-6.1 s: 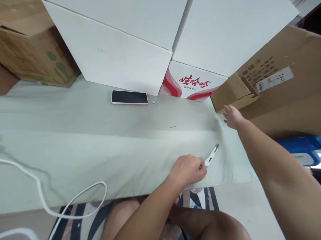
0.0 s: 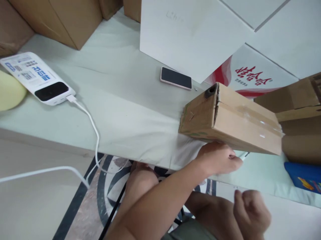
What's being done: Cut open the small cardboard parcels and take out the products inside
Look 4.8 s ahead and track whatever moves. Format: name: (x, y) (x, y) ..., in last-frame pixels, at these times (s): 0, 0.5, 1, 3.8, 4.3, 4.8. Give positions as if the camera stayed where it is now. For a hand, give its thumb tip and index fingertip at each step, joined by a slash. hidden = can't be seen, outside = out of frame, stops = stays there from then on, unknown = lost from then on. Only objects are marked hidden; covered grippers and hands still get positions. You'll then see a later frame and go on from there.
left hand: (240, 162)/(227, 167) (221, 163)/(215, 166) (208, 155)/(208, 162) outside outside outside
right hand: (236, 191)/(245, 208) outside outside/(192, 238) unknown

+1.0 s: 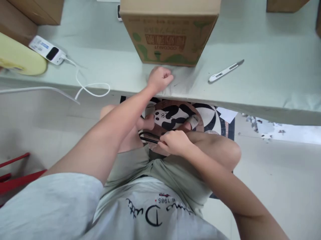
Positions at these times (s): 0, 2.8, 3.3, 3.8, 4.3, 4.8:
left hand: (170, 78)/(164, 81) (93, 159)/(93, 154) (90, 147)/(78, 155) (120, 123)/(105, 127) (169, 79)/(158, 83) (153, 68)/(140, 73)

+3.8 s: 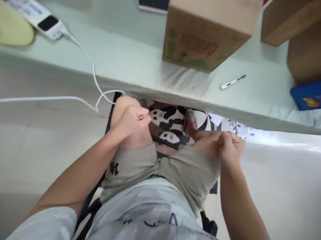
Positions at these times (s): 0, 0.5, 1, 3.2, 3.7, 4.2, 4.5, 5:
white utility knife: (233, 82) (233, 82) (233, 82) hidden hidden hidden (245, 73) (265, 59)
cardboard parcel with green print: (208, 32) (208, 32) (208, 32) (208, 55) stops
left hand: (148, 118)/(134, 121) (194, 80)/(188, 82) (185, 68)/(176, 70) (175, 33)/(172, 23) (177, 33)/(172, 28) (177, 32)/(173, 27) (177, 33)/(173, 27) (175, 41)/(173, 26)
right hand: (219, 132)/(223, 146) (222, 69)/(223, 80) (217, 78)/(217, 80) (313, 43)/(308, 52) unknown

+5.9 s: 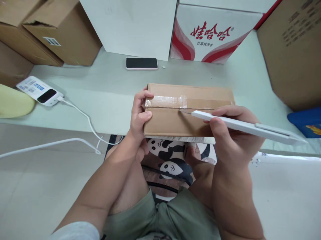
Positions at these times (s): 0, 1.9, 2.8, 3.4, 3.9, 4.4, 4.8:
cardboard parcel with green print: (190, 111) (189, 112) (194, 114) (203, 121) (203, 125) (198, 119) (213, 111)
left hand: (152, 118)/(150, 98) (149, 111)/(142, 97) (147, 107)/(140, 95) (185, 121)/(181, 120) (172, 111)/(170, 126) (148, 101)/(160, 120) (132, 87)/(140, 109)
right hand: (208, 117)/(209, 117) (229, 117)/(232, 115) (253, 119)/(235, 116) (264, 153)/(235, 110) (241, 148)/(233, 119) (224, 134)/(202, 130) (294, 130)/(252, 137)

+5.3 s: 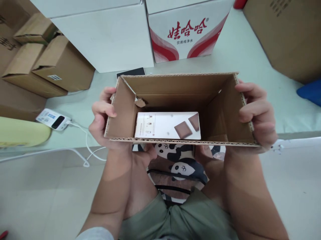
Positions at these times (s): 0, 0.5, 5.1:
cardboard parcel with green print: (178, 110) (180, 109) (178, 64)
white product box with chocolate pictures: (168, 126) (168, 126) (241, 77)
left hand: (100, 108)/(110, 119) (126, 108)/(130, 112) (157, 95)/(155, 106)
right hand: (265, 120)/(239, 128) (253, 124)/(230, 127) (250, 79)/(254, 87)

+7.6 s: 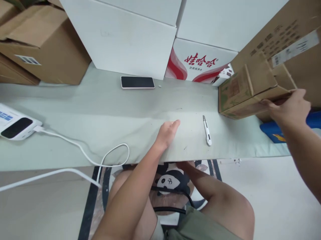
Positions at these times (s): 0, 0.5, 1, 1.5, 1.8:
left hand: (178, 121)/(170, 131) (179, 120)/(170, 129) (178, 121)/(168, 133) (159, 124)/(144, 137) (154, 126)/(145, 135)

